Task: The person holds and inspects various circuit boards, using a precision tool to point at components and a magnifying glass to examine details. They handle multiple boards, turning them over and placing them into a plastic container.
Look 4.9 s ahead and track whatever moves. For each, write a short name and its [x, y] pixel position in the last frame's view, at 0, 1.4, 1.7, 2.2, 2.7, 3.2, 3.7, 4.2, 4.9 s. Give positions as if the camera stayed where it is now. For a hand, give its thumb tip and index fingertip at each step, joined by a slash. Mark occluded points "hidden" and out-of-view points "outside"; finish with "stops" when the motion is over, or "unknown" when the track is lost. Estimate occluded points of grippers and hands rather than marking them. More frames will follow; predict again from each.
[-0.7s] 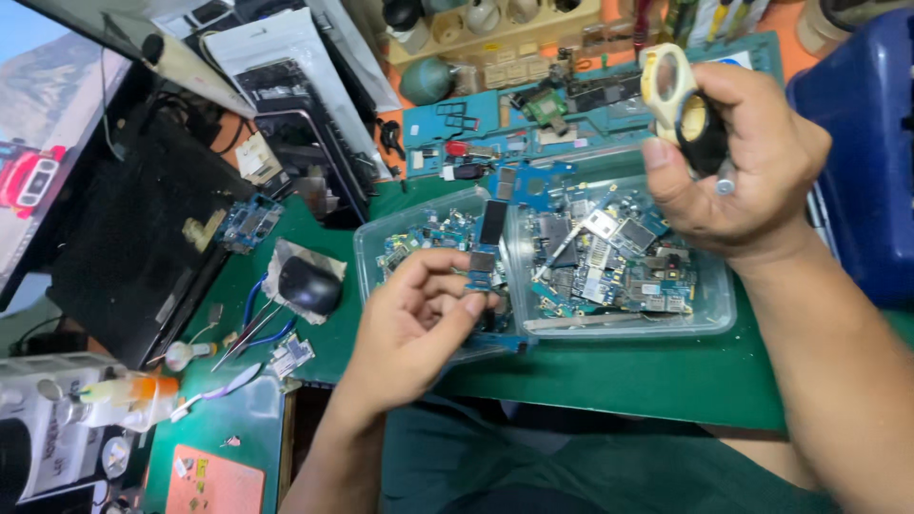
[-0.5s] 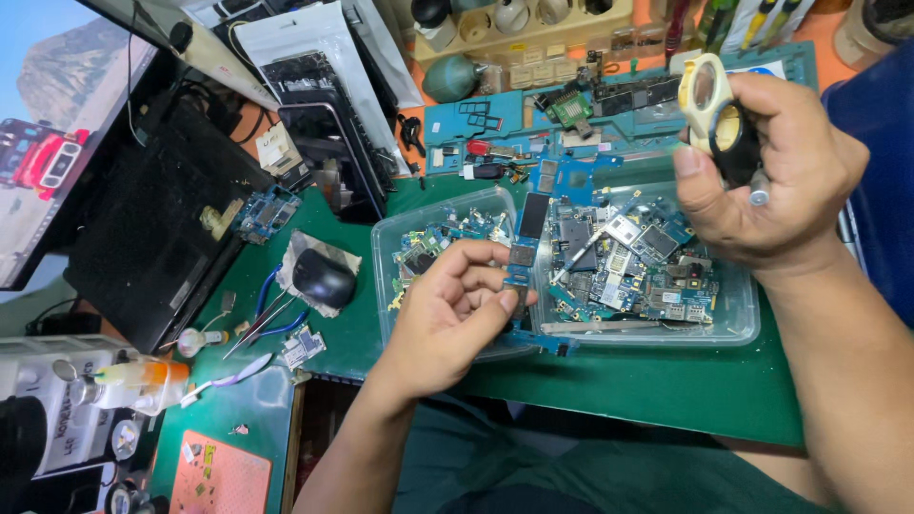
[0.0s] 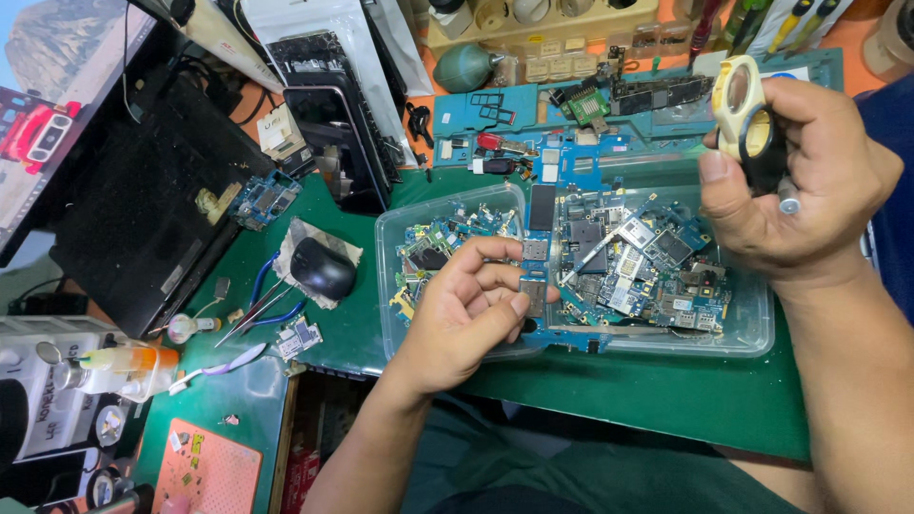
long narrow blue circuit board: [537, 248] [570, 286] [572, 282] [566, 279] [567, 281] [565, 281] [535, 237] stops
cream and black folding magnifier: [748, 121] [707, 173] [720, 177] [732, 170] [720, 168] [715, 168] [716, 153] [706, 157] [713, 154]
metal precision tool with green tip: [788, 203] [783, 185] [782, 184] [786, 181] [775, 180] [773, 181] [780, 178] [772, 179] [779, 176]
left hand: [524, 297]/[523, 256] [538, 307]/[551, 290] [532, 302]/[510, 267] [536, 305]/[430, 259] [539, 323]/[367, 276] [536, 328]/[357, 279] [469, 284]/[473, 267] [436, 279]/[475, 266] [439, 273]/[476, 261]
right hand: [715, 154]/[759, 90] [695, 240]/[683, 175] [663, 238]/[698, 177] [667, 237]/[703, 172] [662, 229]/[689, 172] [659, 232]/[692, 157] [694, 210]/[651, 178] [679, 212]/[639, 176] [691, 211]/[643, 177]

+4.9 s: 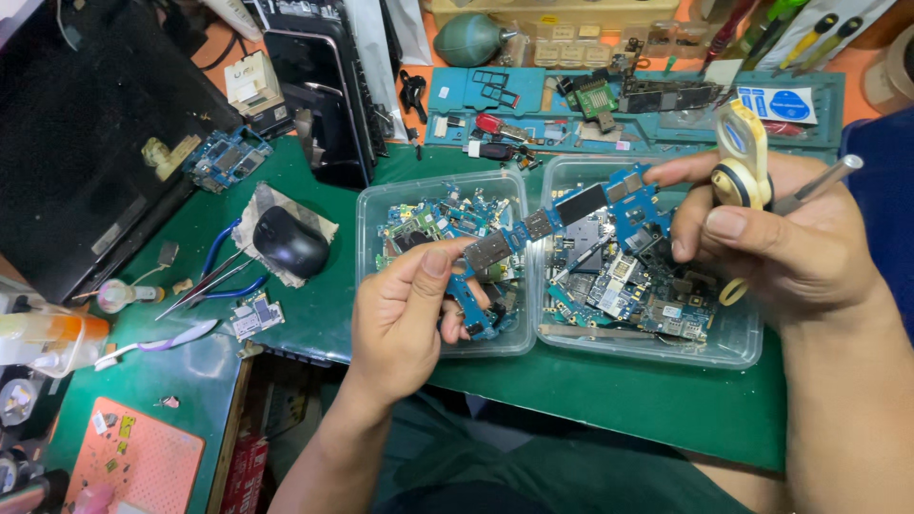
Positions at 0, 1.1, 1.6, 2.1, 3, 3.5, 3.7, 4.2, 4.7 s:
long narrow blue circuit board: [540, 224] [534, 223] [466, 246] [457, 240] [412, 220] stops
cream and black folding magnifier: [743, 160] [738, 164] [812, 115] [834, 106] [830, 107] [833, 110] [834, 109] [804, 112] [758, 167]
metal precision tool with green tip: [808, 190] [803, 193] [857, 173] [867, 164] [858, 170] [862, 170] [863, 169] [840, 169] [801, 198]
blue circuit boards with silver shields: [652, 243] [652, 243] [652, 243] [652, 243] [652, 243] [647, 236] [637, 228] [630, 228] [625, 239]
left hand: [440, 258]/[477, 248] [441, 249]/[476, 242] [387, 234]/[399, 250] [399, 221]/[389, 208] [574, 275]/[605, 219] [594, 269]/[645, 162] [577, 253]/[649, 170] [558, 235]/[611, 167] [554, 240]/[607, 166]
right hand: [717, 217]/[660, 177] [714, 224]/[658, 177] [754, 164]/[720, 127] [767, 131]/[745, 108] [765, 132]/[746, 114] [768, 132]/[754, 110] [771, 128]/[754, 112] [735, 146]/[739, 145] [682, 220]/[720, 197]

